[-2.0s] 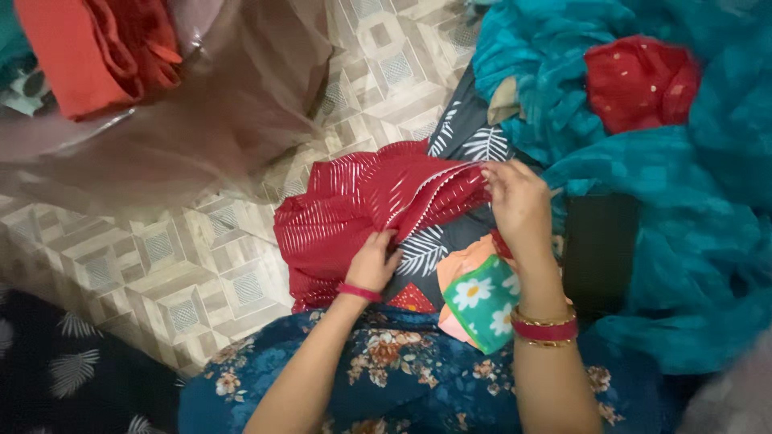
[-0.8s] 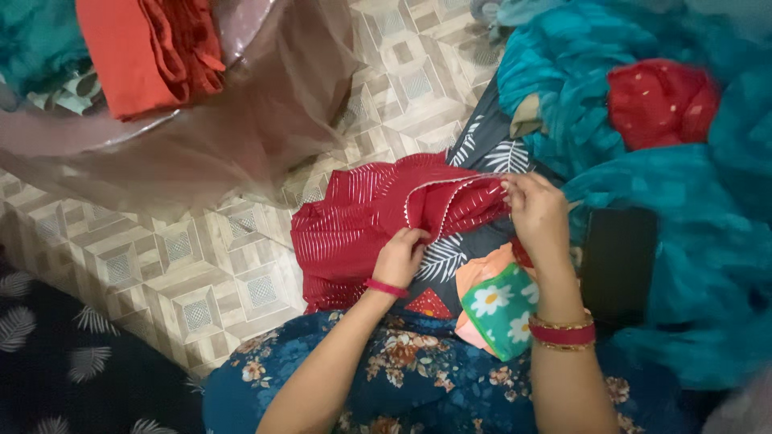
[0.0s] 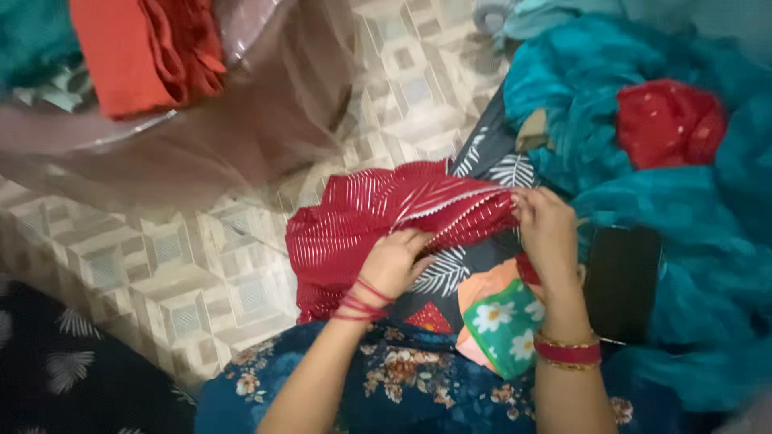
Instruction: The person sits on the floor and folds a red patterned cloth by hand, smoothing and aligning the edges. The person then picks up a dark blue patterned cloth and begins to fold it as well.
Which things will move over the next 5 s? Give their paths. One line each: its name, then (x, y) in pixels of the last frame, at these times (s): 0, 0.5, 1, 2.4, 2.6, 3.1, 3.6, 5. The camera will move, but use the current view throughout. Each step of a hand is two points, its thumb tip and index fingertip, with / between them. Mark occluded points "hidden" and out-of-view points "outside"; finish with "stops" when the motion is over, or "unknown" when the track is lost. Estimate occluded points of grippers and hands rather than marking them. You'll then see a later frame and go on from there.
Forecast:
red cloth with silver stripes and white trim: (380, 227) (360, 193) (371, 225) (375, 227) (384, 232) (373, 193) (291, 330) (370, 88)
left hand: (432, 262)/(430, 231) (434, 226)/(399, 164) (353, 225)/(416, 195) (356, 245)/(361, 224) (354, 242)/(357, 233) (263, 74)/(262, 74) unknown
right hand: (517, 197)/(514, 193) (522, 169)/(521, 170) (516, 203)/(513, 199) (521, 194)/(516, 187) (515, 193)/(510, 185) (503, 92)/(504, 88) (474, 321)/(417, 280) outside

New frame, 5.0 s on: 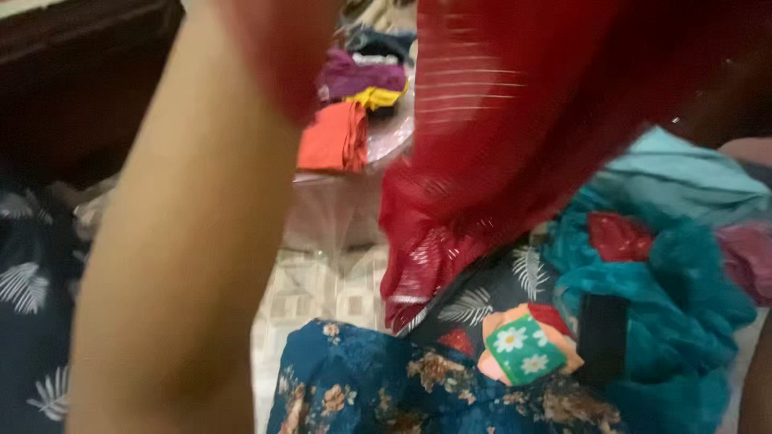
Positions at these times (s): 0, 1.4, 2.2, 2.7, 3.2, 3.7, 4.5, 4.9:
red cloth with silver stripes and white trim: (507, 133) (412, 272) (434, 254) (435, 256) (423, 260) (404, 270) (411, 267) (435, 258)
left hand: (444, 68)/(448, 63) (454, 273)/(470, 261) (454, 285)/(459, 267) (458, 286)/(459, 269) (459, 284)/(459, 268) (460, 284)/(459, 278) (458, 286)/(456, 282) (526, 282)/(513, 240)
right hand: (580, 69)/(572, 65) (483, 285)/(476, 275) (474, 280)/(474, 271) (475, 280)/(474, 275) (471, 278)/(472, 274) (465, 279)/(465, 269) (468, 282)/(466, 280) (492, 275)/(484, 267)

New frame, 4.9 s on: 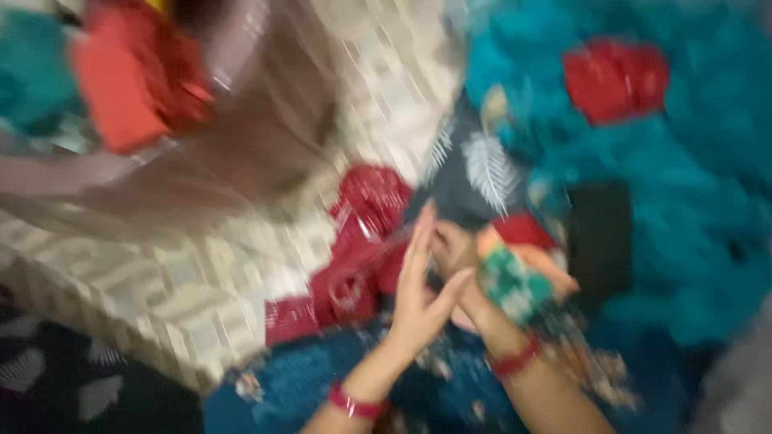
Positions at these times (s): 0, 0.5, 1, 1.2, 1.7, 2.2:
red cloth with silver stripes and white trim: (352, 256) (371, 282) (375, 269) (366, 274) (359, 273) (364, 259)
left hand: (462, 280)/(430, 225) (571, 295)/(589, 261) (541, 283)/(561, 262) (538, 275)/(555, 257) (450, 232)/(511, 196) (565, 257)/(561, 187)
right hand: (430, 248)/(419, 238) (417, 240)/(416, 235) (418, 236)/(418, 232) (417, 235)/(418, 231) (420, 242)/(428, 224) (415, 241)/(416, 236)

